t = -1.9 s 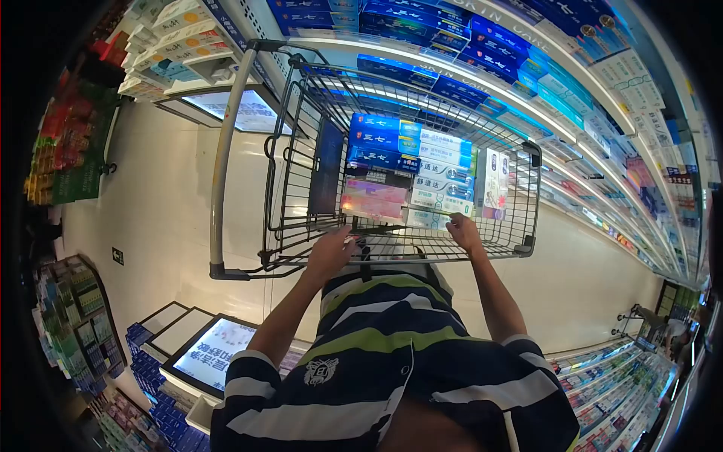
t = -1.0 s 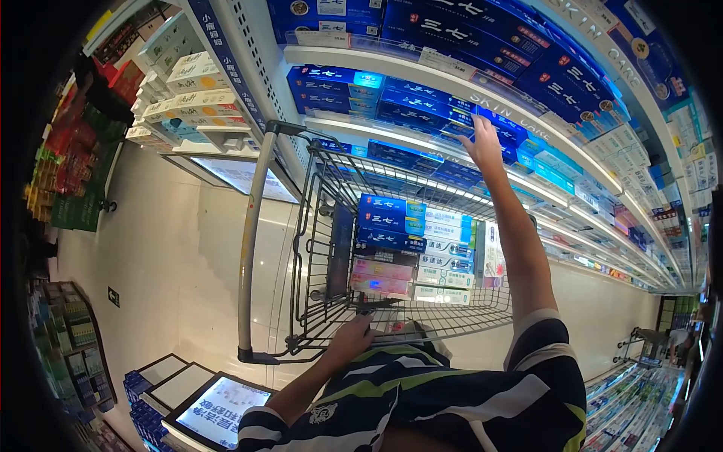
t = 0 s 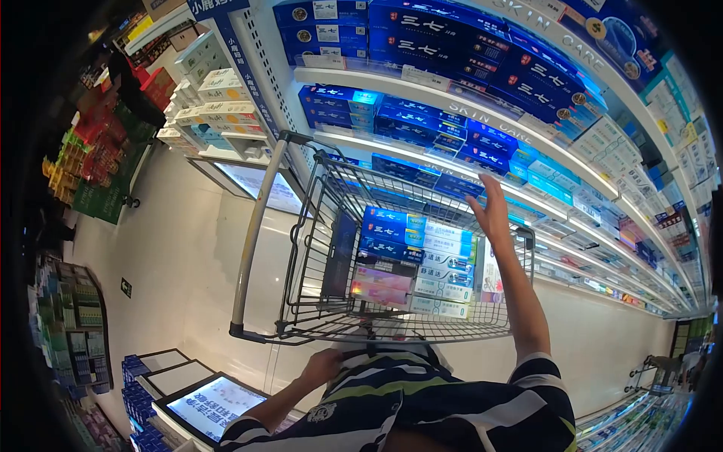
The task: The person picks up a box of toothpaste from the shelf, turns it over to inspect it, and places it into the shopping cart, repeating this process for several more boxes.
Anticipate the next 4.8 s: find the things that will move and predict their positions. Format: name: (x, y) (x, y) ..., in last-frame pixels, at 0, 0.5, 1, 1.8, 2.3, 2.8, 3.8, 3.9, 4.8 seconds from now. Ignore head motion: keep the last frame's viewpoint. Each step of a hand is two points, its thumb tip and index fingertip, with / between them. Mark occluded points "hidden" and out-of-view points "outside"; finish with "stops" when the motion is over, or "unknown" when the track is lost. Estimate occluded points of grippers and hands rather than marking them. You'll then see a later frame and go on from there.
left hand: (342, 361)/(342, 357) (372, 366)/(373, 359) (396, 371)/(393, 362) (404, 369)/(396, 367) (411, 364)/(401, 361) (391, 359)/(388, 356) (368, 352)/(374, 347) (372, 343)/(378, 336) (371, 327)/(374, 321)
right hand: (470, 198)/(481, 175) (482, 309)/(491, 294) (476, 325)/(483, 311) (474, 326)/(479, 314) (473, 322)/(476, 311) (471, 311)/(474, 299) (490, 179)/(501, 157) (484, 173)/(495, 149) (450, 146)/(457, 127)

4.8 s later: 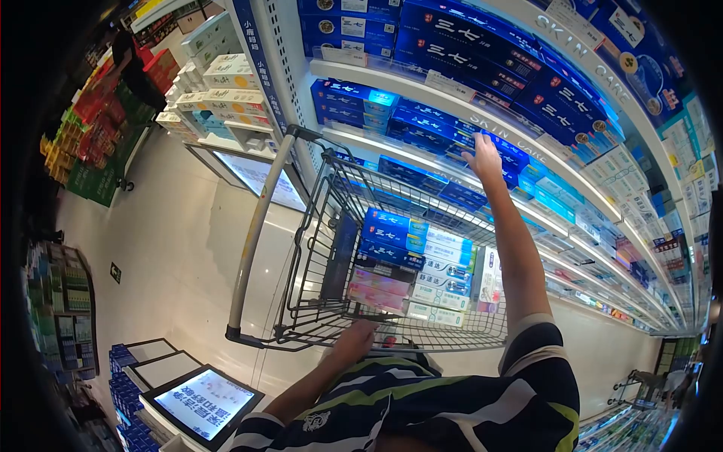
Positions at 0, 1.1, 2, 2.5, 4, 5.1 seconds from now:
left hand: (372, 333)/(375, 326) (374, 334)/(376, 326) (387, 334)/(390, 314) unknown
right hand: (465, 154)/(474, 136) (465, 159)/(473, 142) (479, 192)/(496, 172) unknown

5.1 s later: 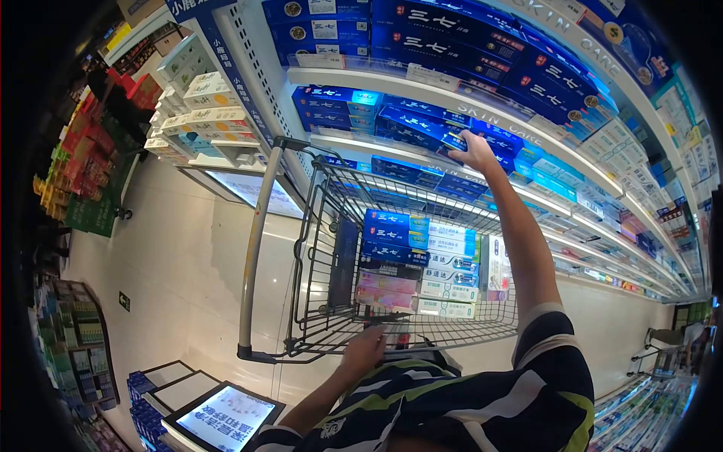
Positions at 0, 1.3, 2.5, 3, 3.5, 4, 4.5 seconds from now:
dark blue toothpaste box: (425, 125) (481, 314) (470, 318) (471, 317) (471, 314) (483, 303) (516, 291)
left hand: (384, 339)/(384, 328) (428, 296)/(438, 296) (416, 311)/(426, 307) (415, 312)/(427, 308) (419, 311)/(429, 306) (428, 302)/(437, 293) (455, 298)/(466, 280)
right hand: (451, 155)/(460, 140) (536, 308)/(515, 300) (520, 313)/(505, 307) (519, 316)/(505, 306) (517, 313)/(504, 302) (529, 310)/(515, 294) (564, 308)/(550, 279)

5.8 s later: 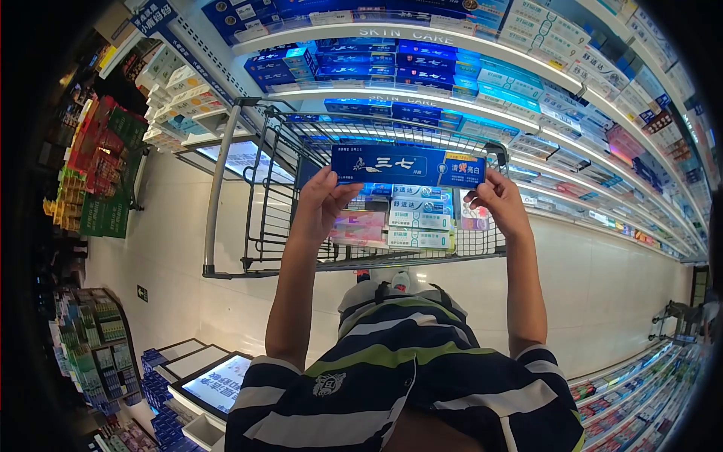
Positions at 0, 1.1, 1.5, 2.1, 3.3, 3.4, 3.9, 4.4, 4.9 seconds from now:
left hand: (330, 170)/(347, 164) (334, 173)/(348, 167) (336, 174)/(349, 167) (336, 172)/(350, 173) (334, 174)/(349, 184) stops

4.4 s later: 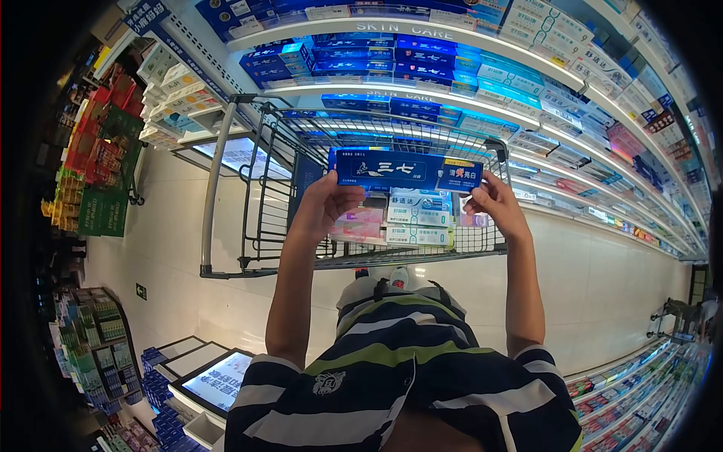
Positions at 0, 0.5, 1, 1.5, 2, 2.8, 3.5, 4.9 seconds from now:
dark blue toothpaste box: (407, 171) (406, 172) (405, 175) (399, 175) (396, 179) (393, 183) (356, 175) (323, 160)
left hand: (330, 169)/(353, 181) (329, 170)/(352, 183) (327, 176)/(348, 187) (326, 180)/(344, 189) (320, 187)/(338, 195) (316, 195)/(337, 198) (298, 193)/(315, 196) (255, 182)/(279, 181)
right hand: (473, 189)/(469, 175) (473, 190)/(468, 177) (473, 192)/(468, 180) (475, 198)/(471, 178) (475, 200)/(470, 178) (472, 201)/(467, 180) (438, 179)/(433, 166) (400, 154)/(397, 141)

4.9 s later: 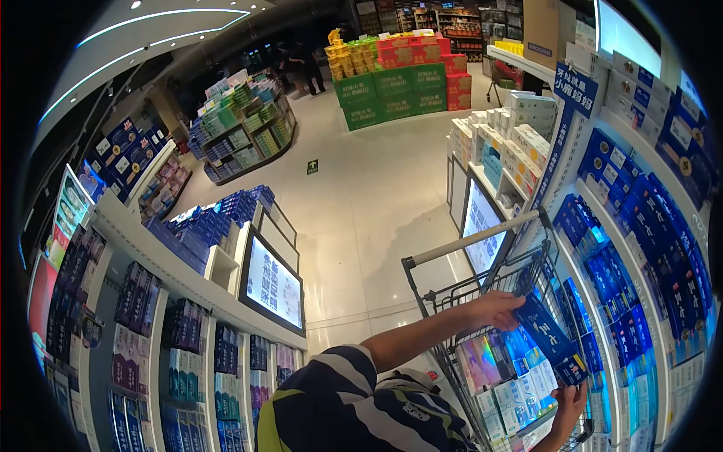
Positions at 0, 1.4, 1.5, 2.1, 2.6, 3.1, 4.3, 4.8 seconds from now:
dark blue toothpaste box: (550, 337) (581, 373) (579, 373) (562, 396) (559, 404) (540, 397) (502, 352) (504, 351)
left hand: (521, 298)/(522, 311) (554, 326)/(555, 337) (554, 326)/(555, 337) (557, 343)/(559, 349) (544, 365)/(549, 360) (519, 362)/(531, 354) (489, 336)/(486, 340) (493, 344)/(489, 349)
right hand: (573, 383)/(576, 372) (581, 420)/(581, 411) (580, 420)/(582, 411) (579, 436)/(580, 425) (562, 444)/(567, 432) (548, 431)/(557, 422) (506, 378)/(505, 380) (506, 386)/(508, 389)

